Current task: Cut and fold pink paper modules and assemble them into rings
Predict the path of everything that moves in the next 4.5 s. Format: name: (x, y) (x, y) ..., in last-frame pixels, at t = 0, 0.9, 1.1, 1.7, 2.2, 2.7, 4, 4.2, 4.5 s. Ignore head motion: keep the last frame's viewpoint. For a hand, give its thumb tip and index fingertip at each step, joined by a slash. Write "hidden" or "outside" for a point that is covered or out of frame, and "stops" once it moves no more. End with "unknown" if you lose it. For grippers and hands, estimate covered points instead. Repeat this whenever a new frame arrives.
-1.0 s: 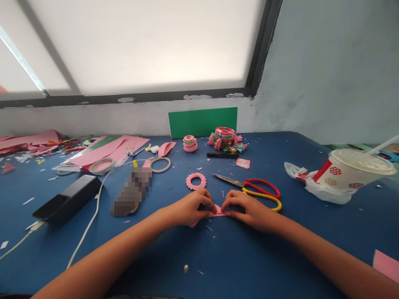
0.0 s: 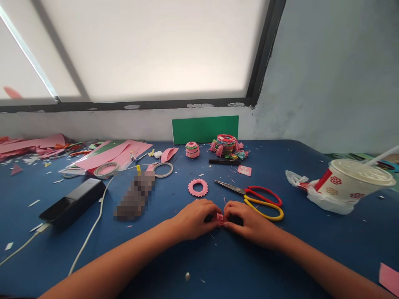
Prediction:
small folded pink paper module: (221, 219) (219, 219) (219, 216) (223, 229) (225, 231) (225, 231) (225, 232) (224, 233) (222, 224)
left hand: (221, 224)/(221, 219) (223, 224)/(219, 214) (220, 221)/(221, 213) (218, 229)/(219, 232) (218, 229)/(219, 231) (216, 230)/(219, 228) (219, 234)/(218, 233) (227, 238)/(219, 232) (226, 228)/(221, 226)
right hand: (224, 223)/(226, 225) (221, 220)/(226, 220) (224, 216)/(225, 219) (230, 228)/(225, 233) (233, 230)/(231, 234) (232, 231)/(231, 231) (234, 234)/(231, 236) (227, 231)/(230, 232) (225, 225)/(226, 226)

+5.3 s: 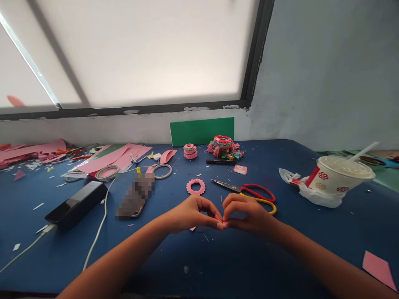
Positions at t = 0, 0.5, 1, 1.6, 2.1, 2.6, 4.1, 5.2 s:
small folded pink paper module: (223, 223) (222, 242) (221, 205) (221, 205) (218, 201) (221, 196) stops
pink modular paper ring: (196, 187) (196, 187) (196, 187) (196, 187) (197, 187) (202, 190) (218, 208) (223, 212)
left hand: (225, 229)/(223, 224) (228, 254)/(224, 237) (225, 212)/(217, 206) (221, 205)/(224, 208) (207, 197)/(204, 190) (200, 184)/(199, 184) (217, 199)/(218, 199) (222, 201)/(222, 200)
right hand: (223, 227)/(225, 225) (221, 246)/(228, 235) (225, 207)/(222, 210) (221, 207)/(224, 218) (220, 203)/(219, 202) (223, 197)/(222, 195) (228, 200)/(225, 200) (222, 197)/(226, 199)

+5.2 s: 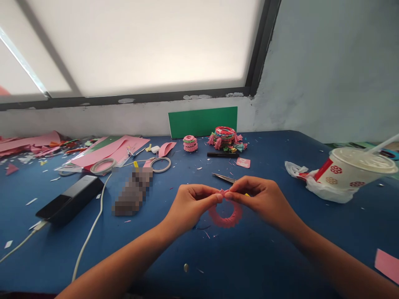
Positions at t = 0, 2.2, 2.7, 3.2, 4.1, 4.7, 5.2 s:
pink modular paper ring: (225, 210) (233, 225) (232, 223) (232, 226) (232, 210) (234, 215) (232, 210)
left hand: (225, 198)/(225, 197) (221, 246)/(237, 249) (223, 246)/(237, 249) (241, 243)/(240, 242) (229, 207)/(230, 197) (227, 200)/(230, 198) (229, 202)/(233, 201)
right hand: (225, 194)/(229, 196) (247, 223)/(240, 243) (249, 224)/(245, 242) (249, 219)/(244, 239) (236, 205)/(232, 195) (233, 202)/(238, 203) (234, 202)/(237, 201)

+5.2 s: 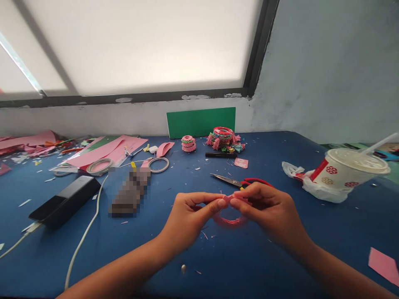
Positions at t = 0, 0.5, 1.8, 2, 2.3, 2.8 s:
pink modular paper ring: (230, 211) (229, 213) (233, 221) (231, 228) (233, 227) (234, 227)
left hand: (227, 203)/(231, 202) (230, 233)/(235, 235) (228, 242)/(250, 245) (227, 257)/(247, 263) (233, 257)/(238, 272) (236, 260)/(245, 277)
right hand: (232, 203)/(235, 201) (244, 231)/(243, 228) (240, 231)/(239, 229) (247, 246)/(239, 244) (259, 255)/(240, 249) (265, 257)/(243, 253)

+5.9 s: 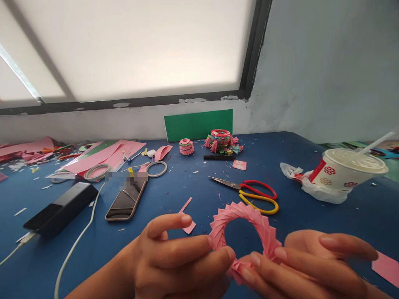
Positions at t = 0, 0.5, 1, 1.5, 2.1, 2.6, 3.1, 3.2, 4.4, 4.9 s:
pink modular paper ring: (243, 239) (241, 240) (249, 258) (247, 265) (223, 224) (219, 228) (222, 227) (222, 226) (214, 226) (218, 234)
right hand: (241, 261)/(226, 273) (250, 263)/(235, 272) unknown

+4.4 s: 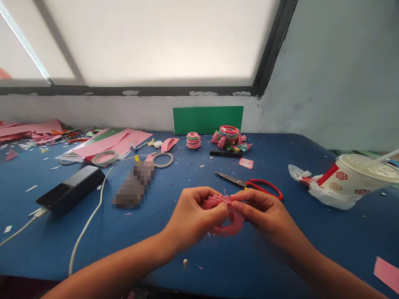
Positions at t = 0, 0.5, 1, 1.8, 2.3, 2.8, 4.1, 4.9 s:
pink modular paper ring: (223, 215) (227, 223) (233, 226) (229, 222) (225, 218) (226, 218) (226, 216) (230, 210)
left hand: (227, 208)/(228, 208) (236, 210)/(233, 215) (230, 201)/(226, 214) (234, 210)/(232, 214) (229, 204)/(230, 208) (228, 203)/(229, 214) (232, 201)/(230, 209) (231, 200)/(233, 205)
right hand: (232, 204)/(229, 202) (232, 209)/(228, 205) (236, 201)/(231, 198) (234, 206)/(228, 201) (233, 203)/(227, 198) (233, 202)/(227, 197) (235, 202)/(225, 192) (235, 196)/(224, 191)

